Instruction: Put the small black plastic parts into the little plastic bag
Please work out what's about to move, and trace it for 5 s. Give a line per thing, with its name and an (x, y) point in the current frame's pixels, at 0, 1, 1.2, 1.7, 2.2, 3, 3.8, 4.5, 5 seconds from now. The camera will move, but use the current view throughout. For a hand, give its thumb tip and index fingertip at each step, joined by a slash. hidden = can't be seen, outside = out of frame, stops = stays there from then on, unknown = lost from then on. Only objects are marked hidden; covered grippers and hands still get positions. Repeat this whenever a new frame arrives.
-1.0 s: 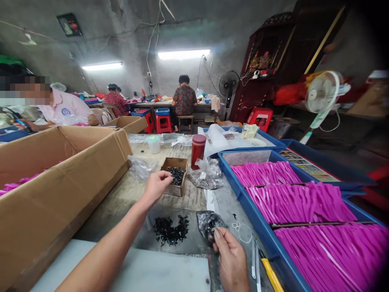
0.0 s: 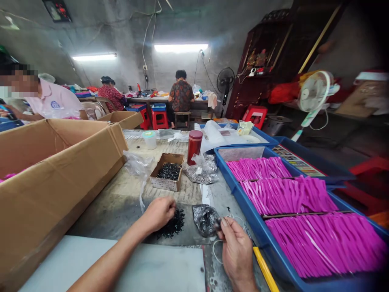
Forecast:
small black plastic part: (175, 209) (186, 215) (187, 217) (189, 221) (192, 222) (194, 226) (194, 230) (194, 231) (170, 188)
left hand: (171, 209)/(174, 214) (185, 220)/(190, 218) (186, 222)/(192, 220) (189, 225)/(189, 226) (190, 224)/(190, 227) (192, 226)/(192, 232) (192, 230)/(192, 237) (193, 231)/(194, 237) (172, 190)/(170, 194)
right hand: (222, 220)/(217, 223) (209, 221)/(204, 224) (211, 220)/(205, 225) (208, 222)/(203, 222) (199, 228)/(195, 226) (199, 229)/(196, 228) (198, 232)/(196, 231) (197, 233)/(194, 231) (208, 222)/(205, 219)

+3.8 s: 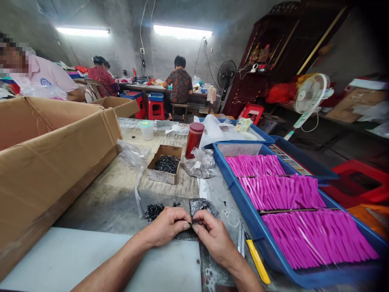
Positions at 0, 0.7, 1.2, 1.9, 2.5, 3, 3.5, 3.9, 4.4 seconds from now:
small black plastic part: (192, 224) (192, 225) (168, 182) hidden hidden hidden hidden hidden hidden
small black plastic part: hidden hidden hidden (174, 206) (177, 203) (180, 207) (182, 210) stops
left hand: (190, 224)/(190, 231) (191, 225)/(191, 231) (170, 183)/(168, 187) (171, 209)/(173, 210) (178, 202)/(172, 203) (181, 209)/(181, 204) (182, 213)/(180, 213) stops
right hand: (196, 226)/(193, 225) (195, 226)/(192, 225) (206, 216)/(203, 213) (209, 215)/(204, 212) (209, 214)/(204, 211) (209, 213)/(205, 211) (209, 214)/(204, 215) (202, 217)/(197, 218) (205, 216)/(201, 220)

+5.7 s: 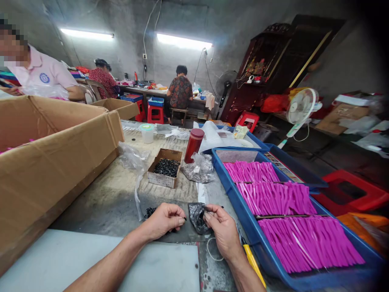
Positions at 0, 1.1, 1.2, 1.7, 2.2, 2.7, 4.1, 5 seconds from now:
small black plastic part: (185, 219) (189, 220) (189, 220) (189, 219) (189, 219) (190, 221) (179, 204) hidden
left hand: (187, 220)/(184, 223) (190, 222)/(187, 225) (190, 222)/(187, 224) (189, 221)/(187, 222) (189, 221)/(187, 223) (188, 221)/(188, 225) (180, 206)/(177, 208) (167, 210)/(170, 212)
right hand: (205, 213)/(204, 209) (192, 220)/(190, 224) (193, 220)/(190, 224) (193, 220)/(192, 228) (193, 220)/(192, 229) (193, 222)/(192, 229) (200, 218)/(195, 215) (210, 218)/(205, 216)

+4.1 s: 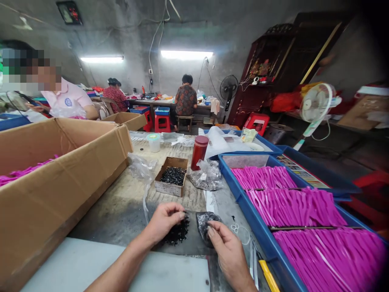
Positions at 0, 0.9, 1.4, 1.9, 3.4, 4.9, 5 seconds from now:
left hand: (186, 215)/(184, 217) (174, 219)/(178, 221) (175, 217)/(178, 220) unknown
right hand: (208, 228)/(203, 224) (218, 229)/(213, 226) (219, 227)/(214, 224) (218, 227)/(212, 227) (212, 228)/(207, 231) stops

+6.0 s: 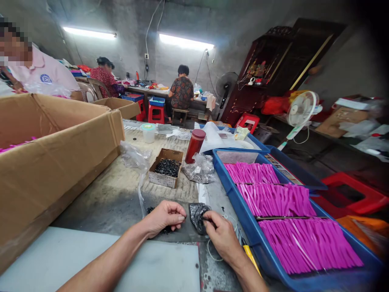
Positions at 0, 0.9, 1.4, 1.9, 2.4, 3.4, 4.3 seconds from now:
left hand: (187, 220)/(184, 218) (188, 218)/(187, 218) (191, 220)/(188, 223) (189, 217)/(187, 220) (190, 218)/(187, 221) (189, 220)/(187, 223) (192, 223)/(189, 228)
right hand: (207, 221)/(202, 222) (191, 223)/(188, 222) (194, 224)/(191, 222) (192, 223)/(190, 223) (193, 223)/(191, 223) (192, 224)/(190, 224) (192, 225)/(195, 221)

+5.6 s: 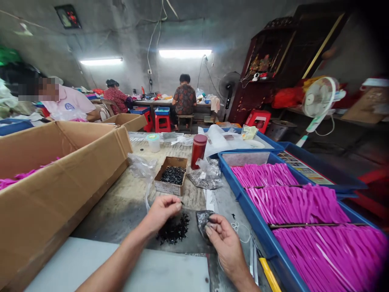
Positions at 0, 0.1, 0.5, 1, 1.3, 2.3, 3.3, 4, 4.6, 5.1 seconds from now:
small black plastic part: (182, 204) (176, 189) (173, 176) hidden hidden hidden hidden hidden hidden hidden
small black plastic part: hidden hidden hidden hidden hidden (176, 205) (185, 210) (188, 214) (196, 222) (201, 229)
left hand: (184, 206)/(181, 209) (177, 191)/(176, 194) (170, 179)/(173, 177) (171, 217)/(175, 221) (173, 214)/(175, 218) (172, 208)/(175, 209) (184, 213)/(188, 208) (189, 220)/(192, 213) (196, 228)/(200, 224) (204, 230)/(204, 225)
right hand: (206, 226)/(208, 220) (210, 225)/(211, 219) (213, 225)/(213, 219) (212, 224)/(212, 219) (214, 225)/(213, 220) (214, 226)/(214, 222) (213, 226)/(208, 229) (216, 228)/(211, 232) (216, 231)/(212, 236) (207, 237)/(202, 243)

